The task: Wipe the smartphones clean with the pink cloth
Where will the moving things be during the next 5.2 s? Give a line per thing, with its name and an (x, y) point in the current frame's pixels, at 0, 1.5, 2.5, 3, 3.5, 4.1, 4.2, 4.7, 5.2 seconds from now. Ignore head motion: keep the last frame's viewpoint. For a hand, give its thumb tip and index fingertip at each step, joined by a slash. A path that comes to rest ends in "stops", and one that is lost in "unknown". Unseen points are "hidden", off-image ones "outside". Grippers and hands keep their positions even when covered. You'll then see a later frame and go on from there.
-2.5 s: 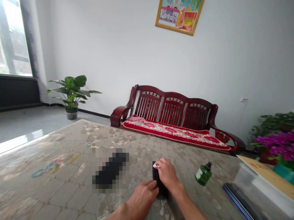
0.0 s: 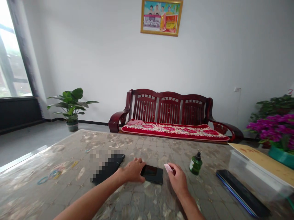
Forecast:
glossy black smartphone: (152, 174) (151, 179) (151, 177) (151, 175) (156, 169) (224, 194) (235, 186) (235, 184) (232, 183)
left hand: (143, 182)/(146, 168) (144, 191)/(144, 178) (143, 191)/(143, 173) (151, 178)/(148, 179) (156, 185)/(158, 180) (149, 183)/(152, 177) (149, 185)/(152, 180) (149, 188)/(153, 188) (148, 187)/(153, 187)
right hand: (169, 168)/(167, 165) (165, 169)/(160, 167) (166, 175)/(160, 170) (158, 177)/(155, 175) (152, 170)/(158, 159) (218, 199)/(218, 174) (229, 190)/(232, 172) (229, 187)/(232, 174) (228, 185)/(230, 172)

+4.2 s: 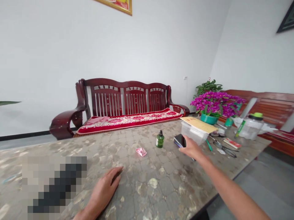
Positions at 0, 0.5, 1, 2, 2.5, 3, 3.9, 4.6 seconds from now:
pink cloth: (141, 152) (141, 152) (141, 152) (139, 151) (140, 149) (141, 148) (132, 157) (126, 158)
black smartphone with smudged screen: (60, 185) (60, 185) (60, 185) (67, 179) (68, 177) (120, 168) (127, 172) (125, 173)
left hand: (119, 176)/(123, 170) (120, 179)/(125, 176) (118, 178)/(124, 175) (75, 181)/(66, 170) (76, 176)/(68, 162) (123, 172)/(115, 155) (123, 199)/(124, 174) (127, 192)/(129, 182)
right hand: (180, 149)/(182, 137) (181, 148)/(183, 139) (180, 146)/(181, 138) (142, 151)/(139, 150) (143, 150)/(140, 147) (142, 148)/(141, 146) (133, 156)/(131, 157) (127, 156)/(125, 160)

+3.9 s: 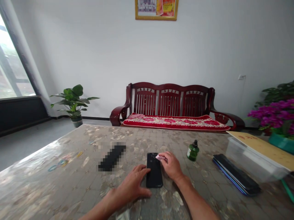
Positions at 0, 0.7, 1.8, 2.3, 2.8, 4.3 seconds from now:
pink cloth: (160, 157) (156, 156) (152, 152) (157, 152) (157, 155) (150, 156)
black smartphone with smudged screen: (154, 170) (151, 170) (152, 164) (152, 163) (152, 165) (152, 166)
left hand: (148, 194)/(152, 171) (152, 189)/(155, 180) (152, 183)/(147, 179) (153, 184)/(148, 179) (151, 183)/(148, 180) (147, 182)/(151, 177)
right hand: (161, 157)/(159, 157) (156, 155)/(154, 158) (153, 152)/(151, 156) (157, 153)/(155, 156) (158, 155)/(154, 157) (153, 155)/(150, 157)

